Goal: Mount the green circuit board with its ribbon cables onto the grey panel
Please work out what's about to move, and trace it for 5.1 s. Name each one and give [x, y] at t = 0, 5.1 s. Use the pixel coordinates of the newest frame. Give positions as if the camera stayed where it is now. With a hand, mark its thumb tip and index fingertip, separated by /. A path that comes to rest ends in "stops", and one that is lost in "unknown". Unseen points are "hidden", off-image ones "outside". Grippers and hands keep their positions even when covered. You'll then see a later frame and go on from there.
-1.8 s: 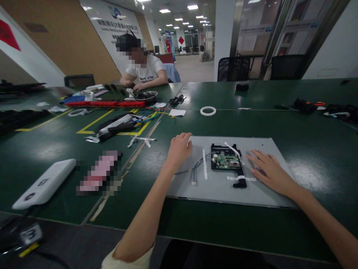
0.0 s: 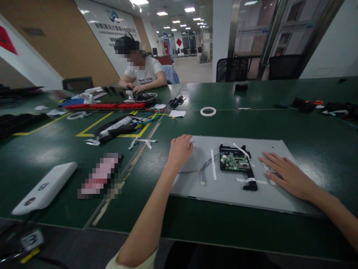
grey metal panel: [241, 171] [330, 144]
left hand: [191, 143]/[193, 139] [207, 144]/[211, 153]

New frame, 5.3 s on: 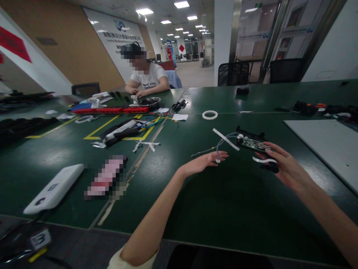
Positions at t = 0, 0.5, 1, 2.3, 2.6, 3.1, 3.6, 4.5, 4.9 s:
green circuit board with black bracket and cables: [253, 143] [231, 151] [237, 151] [235, 156] [236, 155] [238, 153] [237, 153] [236, 153] [234, 155]
left hand: [214, 158]/[227, 155] [226, 155]/[229, 154] [213, 145]/[216, 147] [220, 150]/[223, 151] [219, 150]/[220, 151] [215, 147]/[220, 150] [214, 146]/[219, 151] [208, 143]/[217, 144] [208, 144]/[212, 147]
right hand: [265, 151]/[264, 143] [238, 165]/[237, 155] [249, 164]/[247, 154] [249, 170]/[245, 160] [250, 169]/[246, 159] [252, 165]/[249, 157] [251, 166]/[247, 157] [250, 167]/[246, 158] [248, 170]/[243, 160]

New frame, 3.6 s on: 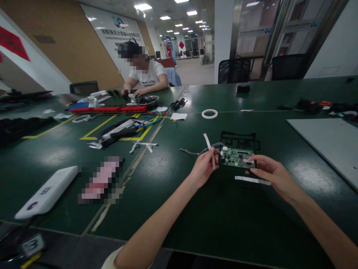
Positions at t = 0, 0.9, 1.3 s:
left hand: [214, 149]/[218, 154] [207, 145]/[216, 147] [207, 147]/[211, 150]

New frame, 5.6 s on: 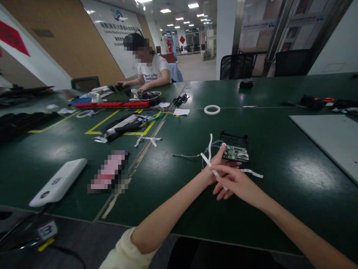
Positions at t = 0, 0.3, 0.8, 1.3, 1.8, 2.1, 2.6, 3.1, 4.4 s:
grey metal panel: [335, 144] [335, 144] [335, 146] [335, 146] [317, 149] [302, 150] [283, 154] [262, 160] [247, 165]
green circuit board with black bracket and cables: [235, 152] [235, 152] [231, 146] [230, 145] [227, 143] [227, 143] [228, 144] [229, 145] [234, 149]
white tape strip: [213, 170] [214, 170] [209, 168] [209, 166] [207, 164] [206, 164] [206, 164] [206, 165] [211, 169]
left hand: [225, 146]/[239, 156] [222, 145]/[236, 153] [220, 144]/[231, 146] [220, 144]/[229, 146] [218, 142]/[226, 144] [217, 141]/[225, 144] [217, 140]/[226, 144] [217, 141]/[226, 144] [224, 146]/[233, 151]
right hand: [218, 178]/[210, 170] [285, 150]/[275, 148] unknown

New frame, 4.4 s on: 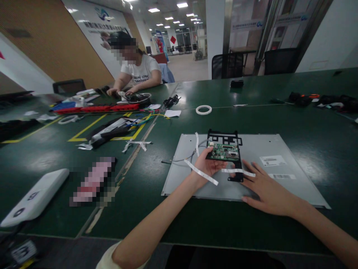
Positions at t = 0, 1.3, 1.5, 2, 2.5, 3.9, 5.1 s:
green circuit board with black bracket and cables: [224, 151] [237, 148] [238, 148] [235, 155] [234, 156] [233, 157] [234, 159]
white tape strip: [201, 173] [207, 185] [206, 191] [190, 167] [196, 170] [202, 175] [202, 175]
left hand: [214, 148]/[222, 153] [232, 165]/[241, 163] [242, 185]/[248, 186] [209, 145]/[210, 143] [212, 149]/[215, 144] [222, 168]/[227, 152] [223, 169]/[227, 155]
right hand: [245, 200]/[236, 183] [249, 150]/[248, 146] [250, 150]/[250, 147] [246, 156]/[246, 153] [244, 156]/[244, 154] [244, 164]/[244, 159] [247, 167]/[246, 160]

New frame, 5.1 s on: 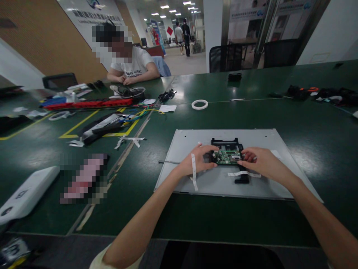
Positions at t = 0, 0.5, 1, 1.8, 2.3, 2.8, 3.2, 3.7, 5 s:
white tape strip: [194, 172] [193, 172] [196, 165] [205, 163] [226, 149] [235, 140] [237, 141] stops
left hand: [216, 166]/[220, 151] [216, 163]/[220, 149] [208, 135]/[212, 133] [213, 138]/[215, 138] [207, 133]/[213, 143] [225, 130]/[224, 130] [227, 132]/[230, 132] [227, 133]/[230, 133] [228, 136]/[230, 135]
right hand: [240, 164]/[239, 157] [240, 160]/[241, 157] [233, 168]/[226, 161] [233, 175]/[227, 174] [249, 161]/[245, 159] [256, 153]/[247, 151] [252, 150]/[246, 149] [253, 150]/[247, 150] [251, 153]/[246, 153]

